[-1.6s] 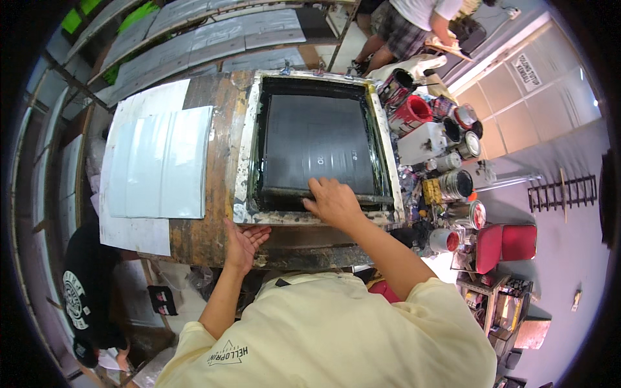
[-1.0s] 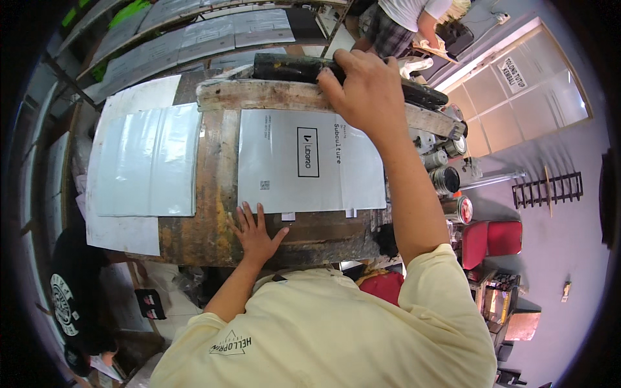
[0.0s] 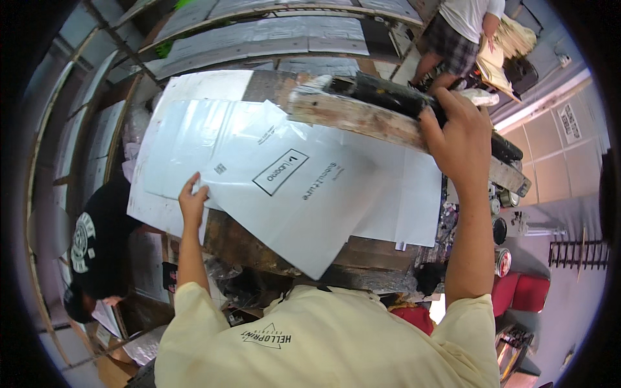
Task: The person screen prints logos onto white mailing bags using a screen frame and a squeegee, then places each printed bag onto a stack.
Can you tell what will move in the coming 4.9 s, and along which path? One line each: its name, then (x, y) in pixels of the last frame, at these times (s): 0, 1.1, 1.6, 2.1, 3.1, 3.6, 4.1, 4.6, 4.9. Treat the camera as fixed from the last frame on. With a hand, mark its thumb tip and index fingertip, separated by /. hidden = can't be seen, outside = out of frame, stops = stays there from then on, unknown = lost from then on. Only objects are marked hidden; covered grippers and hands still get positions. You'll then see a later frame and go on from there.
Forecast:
wooden screen printing frame: (403, 121) (367, 174) (365, 173) (383, 170) (371, 169) (366, 170) (365, 173) (387, 167) (395, 151)
black ink-covered squeegee: (437, 112) (373, 164) (379, 138) (395, 200) (366, 236) (373, 143) (375, 142) (401, 186) (427, 150)
white mailing bag: (296, 184) (225, 149) (225, 149) (225, 149) hidden hidden hidden hidden hidden
left hand: (205, 186)/(198, 174) (272, 228)/(297, 238) (268, 235)/(293, 239) (247, 214)/(306, 209) (264, 224)/(298, 231) (268, 226)/(293, 236) (265, 230)/(293, 235) (242, 202)/(303, 195) (332, 244)/(309, 212)
right hand: (423, 111)/(439, 104) (359, 168)/(362, 155) (363, 137)/(369, 130) (376, 206)/(390, 193) (353, 244)/(355, 228) (359, 145)/(361, 135) (360, 143)/(366, 135) (383, 189)/(394, 176) (396, 142)/(411, 129)

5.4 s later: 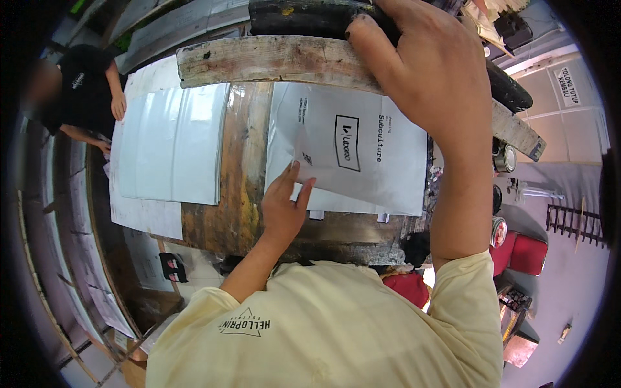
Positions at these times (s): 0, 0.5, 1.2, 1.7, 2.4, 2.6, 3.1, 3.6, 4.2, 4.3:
wooden screen printing frame: (354, 68) (348, 103) (354, 125) (342, 145) (338, 140) (337, 141) (343, 151) (349, 123) (347, 86) (354, 92)
black ink-covered squeegee: (398, 34) (387, 80) (389, 100) (348, 209) (351, 74) (350, 92) (361, 191) (396, 107) (398, 59) (403, 64)
white mailing bag: (349, 147) (255, 160) (137, 140) stops
white mailing bag: hidden (323, 215) (323, 215) (323, 215) (323, 215) (323, 215) (323, 215) (323, 215) (342, 158) (330, 161)
left hand: (313, 186)/(295, 164) (177, 178)/(168, 164) (331, 240)/(331, 202) (227, 209)/(271, 206) (238, 217)/(267, 215) (234, 216)/(265, 215) (205, 211)/(256, 199) (313, 223)/(285, 193) (286, 194)/(280, 173) (261, 194)/(252, 172)
right hand: (364, 33)/(393, 31) (365, 79)/(386, 63) (353, 89)/(384, 56) (328, 215)/(331, 199) (330, 72)/(335, 66) (328, 94)/(335, 85) (335, 193)/(349, 177) (353, 101)/(380, 87) (362, 54)/(385, 42) (364, 59)/(386, 43)

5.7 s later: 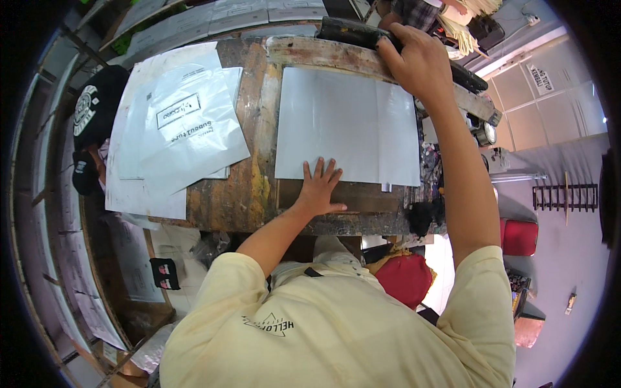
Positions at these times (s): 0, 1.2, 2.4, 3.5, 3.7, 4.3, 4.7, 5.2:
wooden screen printing frame: (378, 63) (344, 119) (341, 114) (386, 57) (390, 53) (353, 37) (365, 48) (342, 116)
black ink-covered squeegee: (403, 50) (347, 179) (353, 130) (404, 38) (407, 34) (390, 14) (396, 29) (347, 180)
white mailing bag: (347, 126) hidden hidden (348, 127) (353, 124) (241, 149) (195, 135) (195, 135)
left hand: (344, 207)/(339, 170) (242, 173)/(274, 181) (251, 182)/(276, 188) (328, 166)/(304, 144) (313, 138)/(303, 122) (159, 158)/(151, 142) (233, 117)/(218, 98) (250, 174)/(279, 182)
right hand: (379, 42)/(391, 30) (329, 188)/(333, 177) (335, 134)/(338, 123) (378, 25)/(393, 32) (377, 17)/(391, 23) (390, 15)/(395, 3) (387, 29)/(402, 11) (329, 189)/(332, 176)

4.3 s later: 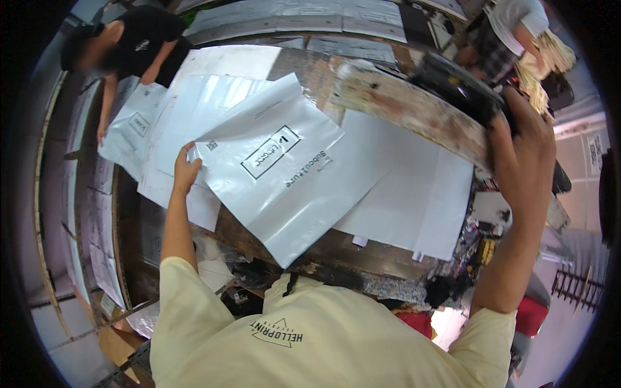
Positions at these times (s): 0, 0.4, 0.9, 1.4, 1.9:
wooden screen printing frame: (441, 121) (450, 140) (398, 172) stops
black ink-covered squeegee: (495, 107) (494, 128) (383, 241) (411, 140) (414, 140)
white mailing bag: (286, 167) (239, 150) stops
left hand: (198, 161)/(193, 142) (281, 155)/(268, 124) (287, 210)/(316, 220) (289, 222)/(314, 232) (285, 228)/(312, 231)
right hand: (496, 112)/(504, 90) (485, 129)/(507, 101) (363, 245)/(370, 233) (395, 141)/(399, 128) (395, 137)/(401, 129)

